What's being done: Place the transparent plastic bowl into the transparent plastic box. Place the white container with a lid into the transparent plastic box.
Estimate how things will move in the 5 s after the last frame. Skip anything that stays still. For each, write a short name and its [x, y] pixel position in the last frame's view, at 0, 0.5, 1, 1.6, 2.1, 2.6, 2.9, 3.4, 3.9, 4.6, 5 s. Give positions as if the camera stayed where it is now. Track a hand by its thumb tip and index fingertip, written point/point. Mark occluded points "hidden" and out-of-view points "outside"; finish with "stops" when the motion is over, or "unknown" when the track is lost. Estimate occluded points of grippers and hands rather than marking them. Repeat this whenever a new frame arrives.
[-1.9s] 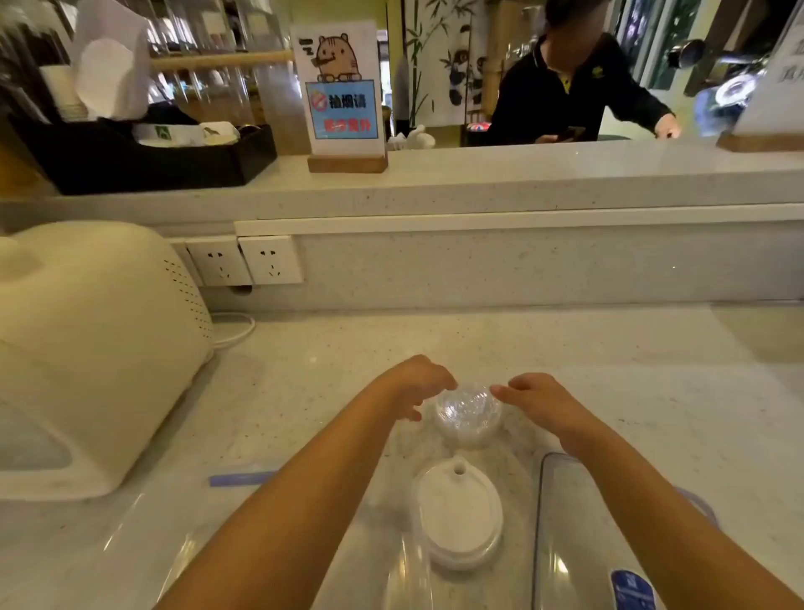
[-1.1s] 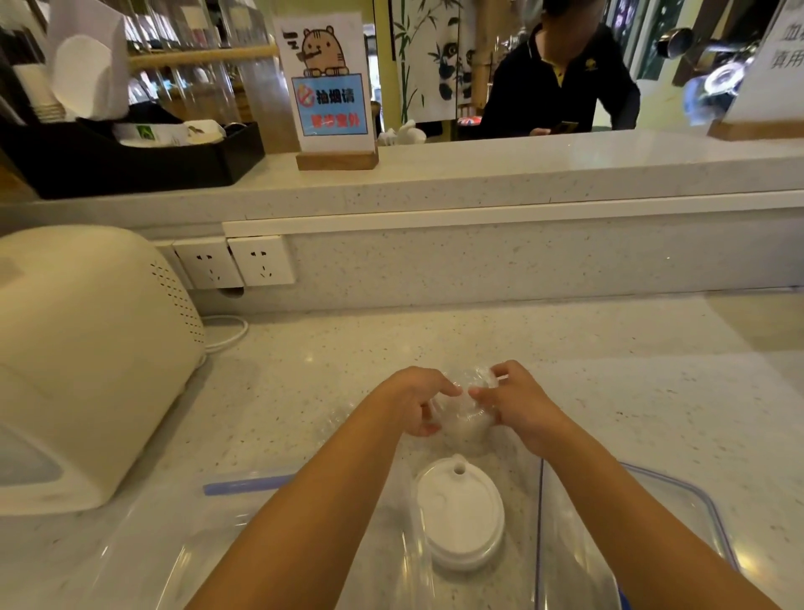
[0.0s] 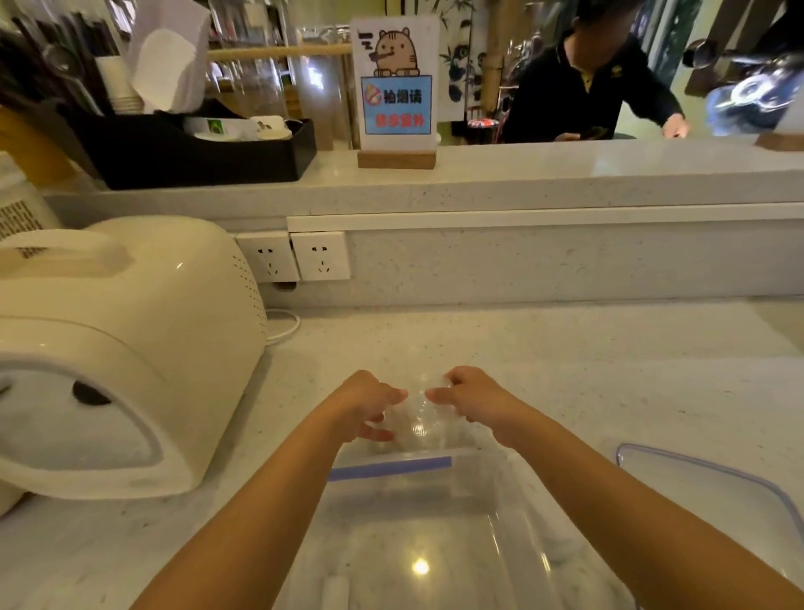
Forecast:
transparent plastic bowl: [421, 413] [420, 431] [417, 413] [412, 363] [341, 560] [335, 568] [326, 570] [323, 585] [301, 596] stops
left hand: [409, 392]/[400, 402] [420, 418]/[401, 418] [419, 406]/[399, 404] [415, 360]/[405, 356] [342, 549]/[339, 517] [337, 547]/[327, 475] [347, 597]/[347, 506] outside/[344, 523] [435, 470]/[422, 411] [553, 505]/[513, 467] [542, 497]/[520, 478]
right hand: [424, 386]/[434, 386] [414, 401]/[438, 413] [416, 386]/[438, 385] [415, 340]/[422, 328] [339, 557]/[341, 538] [317, 544]/[348, 529] [306, 557]/[328, 532] [310, 565]/[323, 543] [434, 455]/[434, 453] [542, 497]/[571, 501] [532, 500]/[555, 499]

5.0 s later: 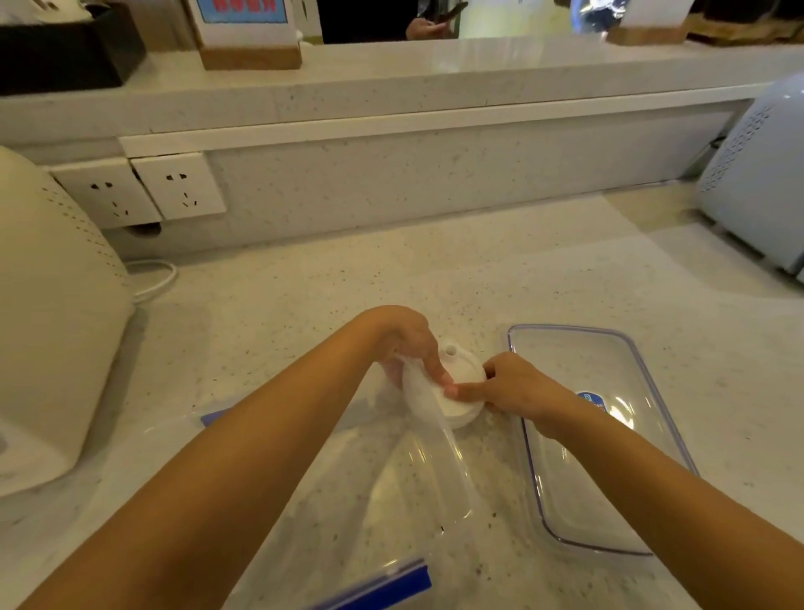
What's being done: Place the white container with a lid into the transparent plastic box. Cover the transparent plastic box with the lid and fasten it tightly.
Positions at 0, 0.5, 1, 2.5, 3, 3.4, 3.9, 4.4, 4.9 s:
transparent plastic bowl: [221, 530] [221, 530] [221, 530] [242, 507] [235, 508] [233, 503] [231, 496] stops
white lidded round container: [447, 385] [452, 291] [345, 423] [354, 461] [352, 463] [365, 457] stops
clear blue-rimmed box lid: [599, 421] [599, 421] [599, 421] [599, 421] [599, 421] [599, 421] [599, 421] [631, 415] [560, 310]
left hand: [447, 384]/[428, 373] [444, 267]/[429, 256] [364, 495]/[341, 363] [262, 555]/[282, 426] [266, 535]/[271, 439] [370, 478]/[365, 393] [597, 451]/[527, 386] [562, 385]/[557, 396] [504, 337]/[447, 318]
right hand: [439, 389]/[460, 384] [468, 287]/[468, 269] [345, 398]/[345, 385] [343, 515]/[318, 412] [340, 509]/[318, 413] [364, 444]/[360, 373] [629, 420]/[641, 385] [644, 424]/[635, 373] [626, 325]/[623, 313]

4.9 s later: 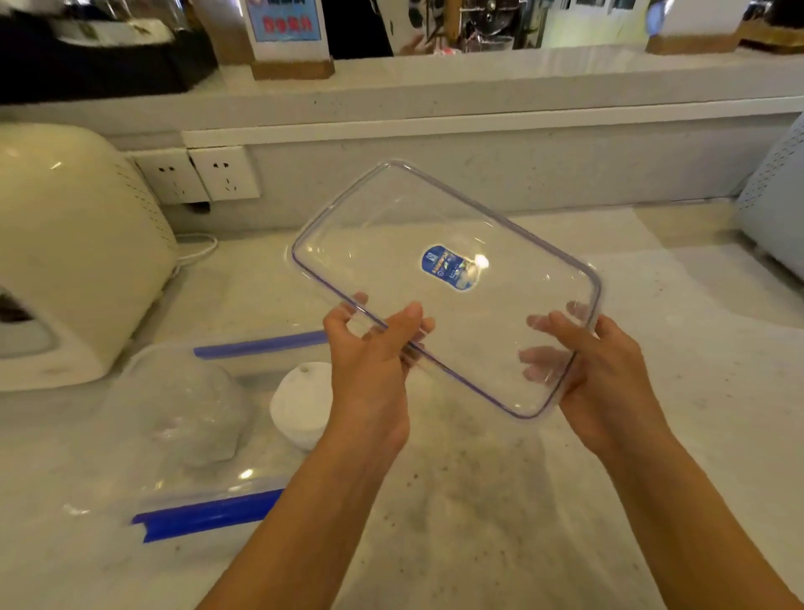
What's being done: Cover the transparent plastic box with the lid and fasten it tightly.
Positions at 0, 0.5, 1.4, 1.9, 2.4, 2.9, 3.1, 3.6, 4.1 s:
clear blue-rimmed box lid: [448, 279] [266, 357] [241, 400] [256, 398] [253, 398] stops
left hand: [411, 302]/[370, 283] [115, 356]/[123, 353] [102, 432]/[105, 386] [219, 543]/[225, 452] [206, 540]/[223, 460] [225, 522]/[260, 453] [256, 509]/[296, 431] [253, 497]/[299, 443] [261, 494]/[304, 444]
right hand: [545, 312]/[553, 303] [378, 329]/[376, 319] [331, 351]/[357, 312] [337, 325]/[358, 305] [277, 310]/[307, 346] [254, 332]/[277, 327] [232, 334]/[255, 329] stops

